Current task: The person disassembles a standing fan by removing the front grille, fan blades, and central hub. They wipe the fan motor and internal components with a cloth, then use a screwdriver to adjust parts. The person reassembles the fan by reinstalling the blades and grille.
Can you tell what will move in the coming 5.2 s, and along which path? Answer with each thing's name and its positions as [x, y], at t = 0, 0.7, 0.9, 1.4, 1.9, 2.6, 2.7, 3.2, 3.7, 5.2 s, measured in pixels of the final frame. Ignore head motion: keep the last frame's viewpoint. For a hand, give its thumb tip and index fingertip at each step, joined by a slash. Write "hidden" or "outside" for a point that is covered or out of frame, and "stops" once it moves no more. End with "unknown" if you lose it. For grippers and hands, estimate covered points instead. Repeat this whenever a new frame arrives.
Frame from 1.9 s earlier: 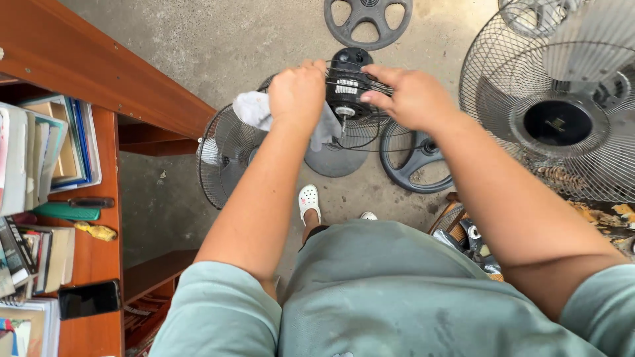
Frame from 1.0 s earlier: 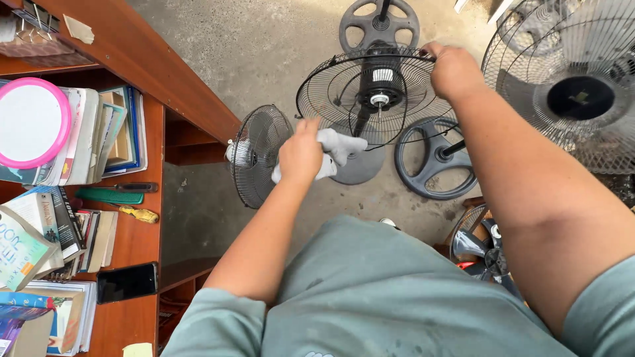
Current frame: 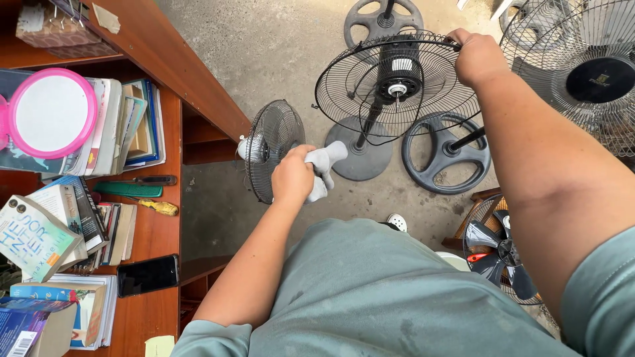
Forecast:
light grey cloth: [322, 167] [344, 164] [351, 151] [406, 107] [382, 89] [428, 69] [428, 75] [429, 64] [435, 86] [420, 115]
left hand: [309, 163]/[312, 148] [332, 154]/[339, 140] [338, 135]/[347, 121] [368, 115]/[359, 90] [360, 78]/[371, 77] [394, 66]/[384, 70] [390, 69]/[371, 79] [392, 70]/[359, 51] [399, 100]/[399, 93] [393, 148]/[387, 137]
right hand: [468, 59]/[450, 41] [415, 80]/[431, 31] [370, 112]/[383, 75] [430, 93]/[423, 77] [435, 83]/[426, 69] [466, 69]/[467, 53] [467, 69]/[470, 52] [460, 67]/[448, 53] [475, 64]/[466, 54] [432, 114]/[442, 107]

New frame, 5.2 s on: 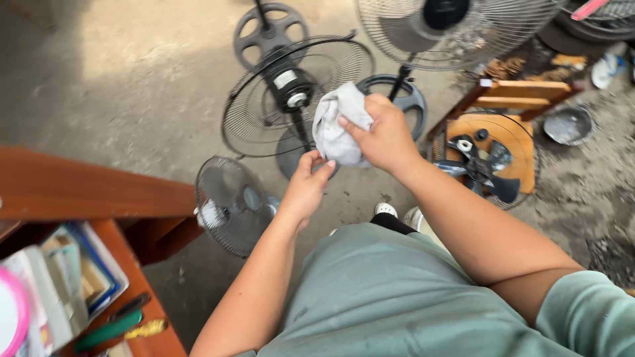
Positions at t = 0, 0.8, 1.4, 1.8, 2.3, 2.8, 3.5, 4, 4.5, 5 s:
light grey cloth: [339, 124] [493, 128] [307, 37] [327, 70] [327, 70] [327, 70] [327, 70] [347, 42] [310, 62] [209, 128]
yellow-handled screwdriver: [137, 332] [137, 332] [137, 332] [137, 332] [137, 332] [138, 299] [217, 201] [330, 49] [257, 20] [131, 153]
dark-handled screwdriver: [125, 309] [125, 309] [125, 309] [125, 309] [125, 309] [140, 271] [267, 170] [428, 101] [392, 72] [291, 102]
left hand: [334, 162]/[325, 152] [474, 117]/[459, 118] [318, 65]/[286, 64] [276, 172]/[260, 167] [189, 274]/[176, 285] [176, 267]/[176, 275] [267, 191]/[264, 195] [340, 64]/[324, 67] [299, 77]/[287, 65] [195, 159]/[189, 152]
right hand: [346, 121]/[352, 111] [527, 88]/[508, 91] [318, 41]/[319, 2] [269, 168]/[252, 157] [198, 270]/[191, 269] [172, 257]/[156, 250] [317, 185]/[303, 168] [423, 151]/[417, 133] [375, 115]/[377, 97] [302, 129]/[302, 123]

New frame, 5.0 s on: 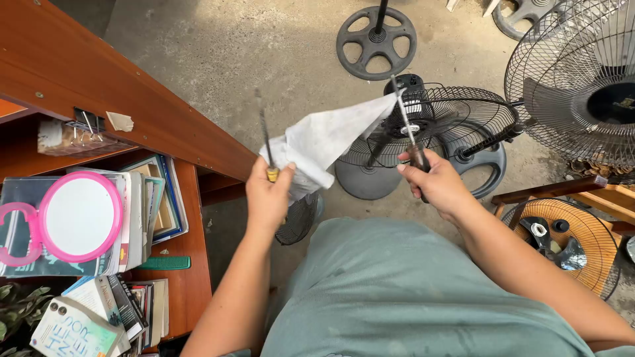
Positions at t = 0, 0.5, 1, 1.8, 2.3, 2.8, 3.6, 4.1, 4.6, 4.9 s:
light grey cloth: [319, 142] [344, 156] [414, 77] [419, 93] [414, 84] [468, 67] stops
black standing fan with rear grille and no blades: [411, 123] [411, 123] [411, 123] [405, 133] [404, 126] [421, 122] [423, 120] stops
yellow-handled screwdriver: [270, 161] [335, 115] outside hidden hidden [527, 48] [512, 52] [514, 51] stops
dark-handled screwdriver: [415, 149] [417, 142] [457, 187] [439, 185] [440, 164] [441, 164] [445, 160] stops
left hand: [293, 164]/[287, 153] [347, 143]/[330, 136] [439, 42]/[441, 21] [408, 82]/[412, 79] [409, 73]/[407, 69] [483, 87]/[445, 70] [482, 82]/[441, 71] [485, 80]/[443, 69] stops
right hand: [400, 169]/[399, 160] [400, 165]/[405, 162] [436, 204]/[449, 202] [427, 203]/[436, 204] [431, 175]/[429, 180] [434, 173]/[429, 180] [437, 167]/[432, 177] [437, 167]/[432, 177] [447, 164]/[429, 170] [434, 169]/[428, 165]

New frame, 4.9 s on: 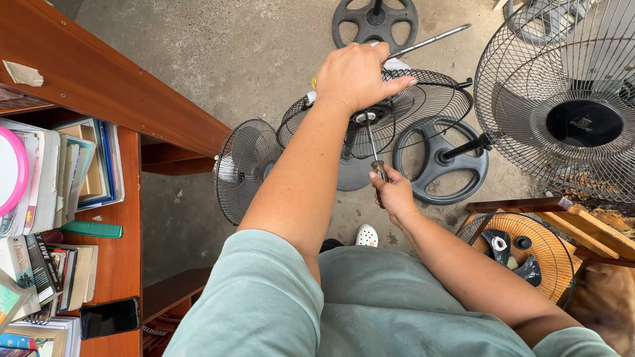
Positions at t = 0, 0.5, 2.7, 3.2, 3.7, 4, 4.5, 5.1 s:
yellow-handled screwdriver: [405, 52] [404, 53] hidden hidden [322, 73] [413, 150] [370, 164] [369, 168]
right hand: [371, 174]/[369, 168] [373, 173]/[372, 169] [381, 169]/[379, 157] [383, 174]/[378, 164] [377, 175]/[379, 162] [373, 172]/[372, 169] [379, 175]/[380, 164] [373, 175]/[384, 163]

